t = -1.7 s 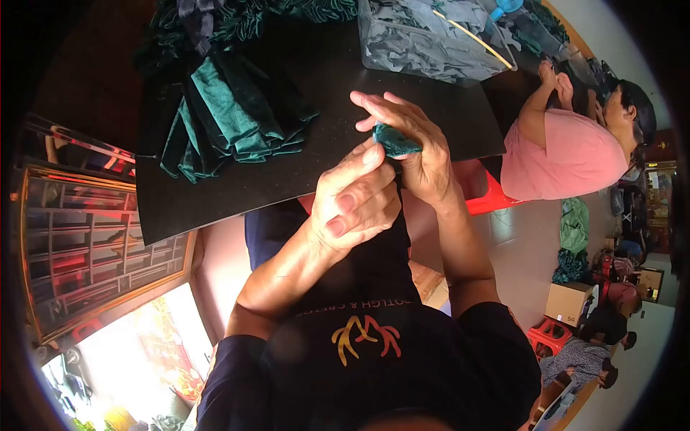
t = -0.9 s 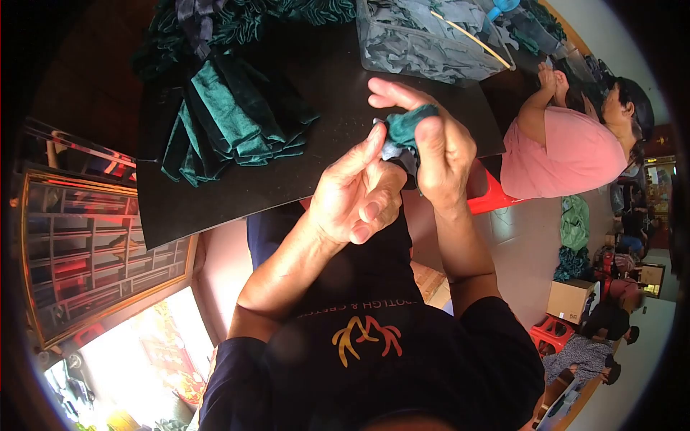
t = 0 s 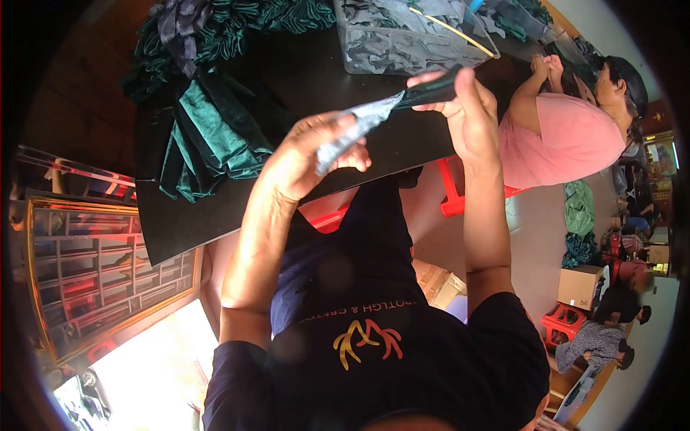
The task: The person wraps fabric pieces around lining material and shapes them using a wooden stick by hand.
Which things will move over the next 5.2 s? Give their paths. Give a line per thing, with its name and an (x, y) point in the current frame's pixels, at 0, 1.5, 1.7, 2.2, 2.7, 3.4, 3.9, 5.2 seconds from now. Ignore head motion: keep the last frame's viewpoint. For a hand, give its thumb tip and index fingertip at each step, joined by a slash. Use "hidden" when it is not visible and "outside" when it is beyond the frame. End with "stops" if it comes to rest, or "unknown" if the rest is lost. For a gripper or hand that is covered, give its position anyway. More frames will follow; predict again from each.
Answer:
green velvet piece with gray lining: (395, 103) (340, 79) (340, 84) (339, 79) (348, 86) (353, 90) (344, 94) (362, 111)
left hand: (347, 113)/(357, 140) (349, 91)/(340, 90) (352, 102)/(340, 98) (348, 106)/(337, 102) (339, 106)/(332, 108) (347, 110)/(343, 101) (342, 102)/(340, 96) (367, 115)/(373, 108)
right hand: (472, 72)/(421, 80) (365, 107)/(359, 97) (365, 86)/(363, 76) (359, 88)/(358, 76) (356, 101)/(363, 98) (368, 98)/(373, 96) (355, 116)/(363, 102) (379, 95)/(379, 86)

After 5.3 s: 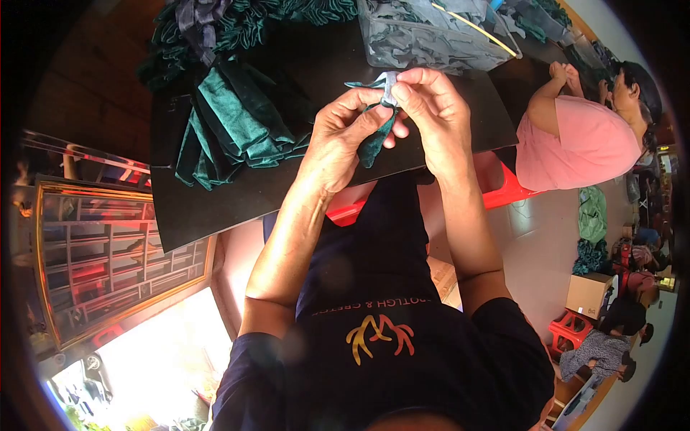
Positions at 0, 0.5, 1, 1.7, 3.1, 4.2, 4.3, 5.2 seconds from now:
green velvet piece with gray lining: (386, 106) (383, 93) (383, 99) (382, 105) (369, 108) (372, 83) (376, 82) (374, 89)
left hand: (388, 106)/(397, 102) (372, 98)/(388, 94) (378, 111)/(388, 94) (374, 110)/(380, 106) (364, 95)/(348, 99) (375, 98)/(367, 96) (377, 97)/(371, 96) (372, 97)/(355, 82)
right hand: (402, 90)/(400, 80) (390, 104)/(398, 92) (401, 99)/(397, 99) (408, 101)/(395, 107) (379, 119)/(385, 103) (384, 92)/(391, 91) (383, 92)/(392, 90) (384, 108)/(395, 102)

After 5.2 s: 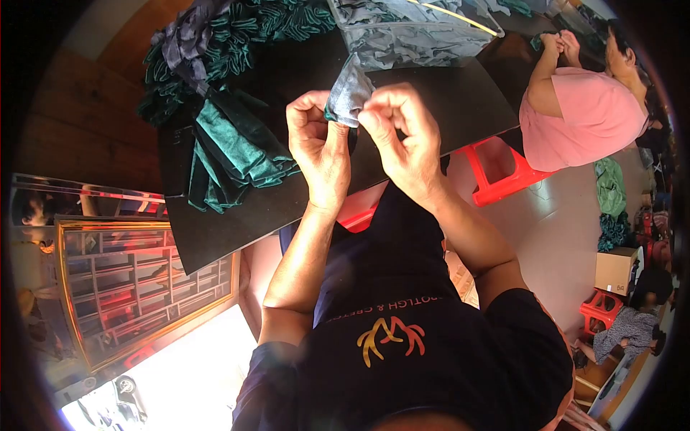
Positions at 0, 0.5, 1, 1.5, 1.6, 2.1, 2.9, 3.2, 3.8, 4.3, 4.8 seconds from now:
green velvet piece with gray lining: (348, 99) (347, 108) (350, 111) (327, 111) (326, 111) (325, 110) (360, 107) (371, 113) (368, 128) (376, 125) (369, 132)
left hand: (347, 108)/(330, 96) (352, 115)/(337, 108) (354, 120)/(335, 110) (332, 116)/(320, 106) (334, 114)/(328, 102) (331, 114)/(324, 103) (365, 114)/(356, 110) (374, 119)/(373, 121) (384, 131)/(385, 147) (341, 127)/(371, 135) (336, 125)/(351, 156)
right hand: (360, 117)/(371, 107) (360, 123)/(375, 109) (349, 129)/(367, 118) (331, 128)/(346, 121) (330, 128)/(343, 120) (325, 131)/(345, 119) (378, 97)/(375, 104) (381, 92)/(373, 102) (370, 104)/(364, 116) (377, 102)/(362, 111) (373, 143)/(383, 117)

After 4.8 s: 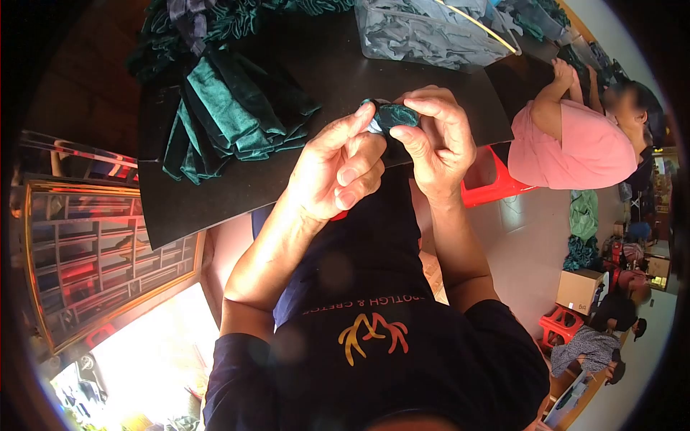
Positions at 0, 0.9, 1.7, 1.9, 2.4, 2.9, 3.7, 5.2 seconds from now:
green velvet piece with gray lining: (391, 117) (388, 136) (417, 113) (412, 100) (410, 92) (435, 99) (426, 118) (310, 77)
wooden stick: (477, 24) (477, 24) (477, 24) (477, 24) (477, 24) (477, 24) (477, 24) (381, 115)
left hand: (355, 104)/(369, 139) (354, 123)/(404, 134) (380, 121)/(422, 125) (392, 116)/(422, 102) (374, 105)/(408, 99) (439, 109)/(441, 100) (395, 87)/(427, 112) (286, 57)/(306, 54)
right hand: (391, 129)/(410, 105) (402, 158)/(414, 136) (460, 99)/(420, 77) (447, 85)/(407, 75) (425, 77)/(430, 90) (470, 62)/(441, 67) (480, 52)/(446, 59) (441, 164)/(421, 146)

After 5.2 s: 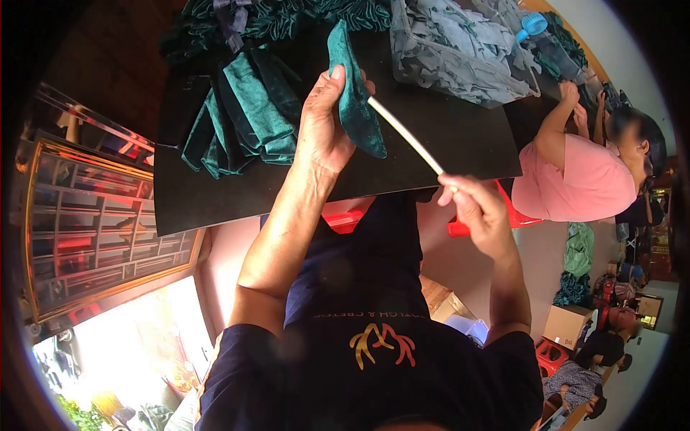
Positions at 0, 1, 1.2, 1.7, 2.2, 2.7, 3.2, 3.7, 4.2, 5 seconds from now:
green velvet piece with gray lining: (354, 95) (396, 116) (394, 117) (393, 134) (400, 152) (406, 152) (396, 165) (395, 154) (400, 166) (399, 182)
wooden stick: (412, 141) (424, 152) (427, 148) (424, 160) (429, 172) (435, 168) (429, 173) (435, 168) (441, 162) hidden
left hand: (335, 71)/(352, 72) (379, 88)/(376, 76) (368, 91)/(360, 82) (368, 96)/(369, 79) (384, 128)/(383, 109) (388, 135)/(382, 111) (373, 140)/(370, 120) (378, 133)/(375, 108) (390, 161)/(383, 125) (395, 170)/(385, 147)
right hand: (461, 194)/(445, 176) (440, 179)/(434, 154) (443, 179)/(437, 158) (433, 179)/(431, 167) (434, 181)/(427, 179) (435, 173)/(433, 172) (429, 182)/(431, 178) (432, 167)/(433, 166) (442, 170)/(453, 162) (431, 179)/(426, 182)

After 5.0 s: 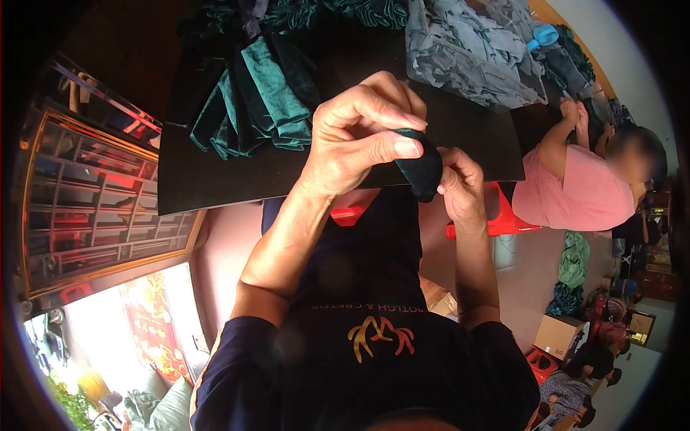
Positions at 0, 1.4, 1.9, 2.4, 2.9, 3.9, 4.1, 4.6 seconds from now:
green velvet piece with gray lining: (420, 164) (415, 152) (406, 161) (408, 168) (400, 167) (414, 160) (401, 152) (404, 147)
left hand: (416, 153)/(409, 129) (401, 136)/(408, 106) (383, 141)/(379, 118) (391, 152)/(390, 128) (386, 146)/(383, 119) (400, 151)/(386, 135) (381, 136)/(378, 122) (382, 124)/(390, 106)
right hand: (442, 171)/(437, 174) (453, 172)/(459, 169) (449, 173)/(456, 170) (449, 174)/(453, 174) (443, 176)/(447, 176) (441, 170)/(441, 170) (438, 169)/(447, 165) (444, 169)/(452, 165)

